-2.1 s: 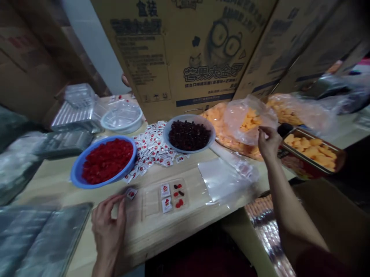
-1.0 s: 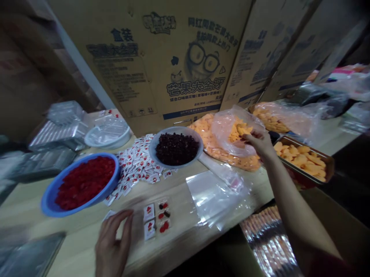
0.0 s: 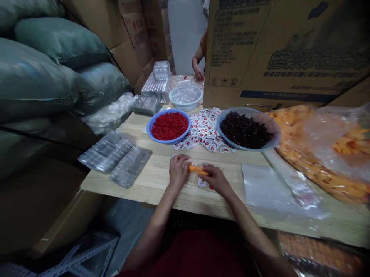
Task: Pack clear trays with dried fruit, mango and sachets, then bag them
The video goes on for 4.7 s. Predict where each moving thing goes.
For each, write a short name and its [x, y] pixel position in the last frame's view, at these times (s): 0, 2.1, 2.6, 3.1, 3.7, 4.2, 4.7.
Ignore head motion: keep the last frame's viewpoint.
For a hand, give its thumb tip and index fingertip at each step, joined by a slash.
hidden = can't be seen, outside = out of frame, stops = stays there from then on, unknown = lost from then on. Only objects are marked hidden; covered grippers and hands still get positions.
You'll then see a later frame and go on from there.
clear plastic compartment tray: [201, 176] [201, 176] [201, 176] [201, 176] [200, 171] [201, 182] [213, 196]
orange mango pieces: [197, 169] [188, 176] [188, 176] [188, 176] [188, 168] [189, 177] [200, 196]
clear plastic tray lid: [131, 166] [132, 165] [131, 164] [194, 181] [199, 170] [201, 182] [216, 196]
left hand: [189, 163]/[190, 160] [141, 165]/[141, 169] [134, 166]/[135, 167] [173, 183]/[177, 182] [182, 166]/[181, 161] [188, 172]/[185, 172] [203, 191]/[204, 185]

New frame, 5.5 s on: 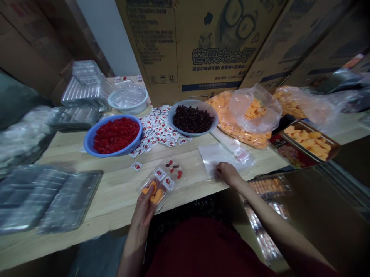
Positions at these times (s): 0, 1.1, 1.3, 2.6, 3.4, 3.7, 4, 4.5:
clear plastic compartment tray: [161, 182] [187, 169] [190, 172] [202, 178] [213, 172] [214, 172] [227, 164] [226, 159]
orange mango pieces: [153, 192] [178, 179] [182, 180] [192, 182] [203, 180] [206, 178] [217, 169] [216, 166]
clear plastic tray lid: [161, 182] [187, 168] [190, 171] [202, 177] [213, 171] [215, 171] [227, 163] [227, 158]
clear plastic bag: [219, 159] [215, 159] [215, 161] [218, 164] [223, 165] [223, 164] [231, 161] [229, 158]
left hand: [155, 186]/[154, 179] [178, 172]/[177, 169] [185, 173]/[184, 169] [197, 177]/[195, 173] [208, 173]/[206, 171] [213, 171]/[210, 168] [224, 174]/[223, 170] [213, 175]/[213, 173]
right hand: [218, 171]/[218, 172] [213, 165]/[218, 168] [216, 164]/[219, 166] [214, 164]/[214, 167] [221, 176]/[218, 175] [213, 168]/[209, 170] [223, 168]/[218, 167] [213, 180]/[210, 172]

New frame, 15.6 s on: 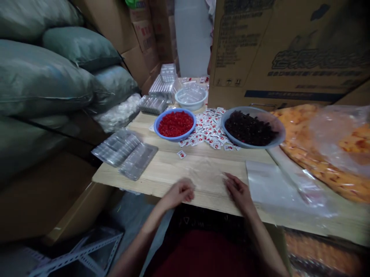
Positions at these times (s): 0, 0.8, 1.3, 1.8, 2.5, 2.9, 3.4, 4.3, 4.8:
clear plastic compartment tray: [205, 177] [212, 167] stops
red dried fruit piece: hidden hidden [214, 149] [224, 162] stops
dark dried fruit piece: hidden hidden hidden [231, 164] [223, 162] stops
red dried fruit piece: hidden hidden hidden hidden [181, 128] [178, 122] [221, 177] [217, 175] [217, 175]
left hand: [195, 184]/[192, 189] [176, 133]/[175, 132] [209, 154]/[209, 154] [204, 155]/[206, 155] [181, 127]/[180, 128] [177, 122]/[177, 121] [220, 174]/[223, 176] [179, 132]/[178, 130] [176, 129]/[175, 127]
right hand: [225, 181]/[224, 174] [260, 143]/[256, 140] unknown

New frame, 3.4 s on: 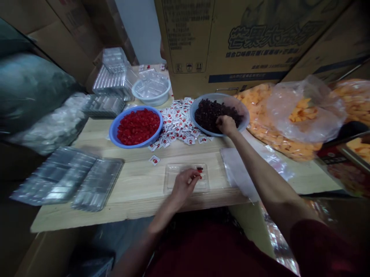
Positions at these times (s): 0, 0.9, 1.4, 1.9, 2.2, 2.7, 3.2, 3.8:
red dried fruit pieces: hidden [144, 133] [141, 133] [199, 183] stops
small white and red sachet: [154, 160] [154, 160] [154, 160] [154, 160] [154, 160] [154, 157] [182, 167] [183, 167]
small white and red sachet: hidden hidden hidden hidden hidden [191, 141] [199, 149] [184, 180]
left hand: [198, 175]/[201, 176] [146, 136]/[144, 133] [140, 133]/[140, 131] [202, 186]/[204, 185] [181, 170]/[183, 169] [155, 159]/[157, 160] [183, 166]/[185, 166] [184, 181]/[187, 174]

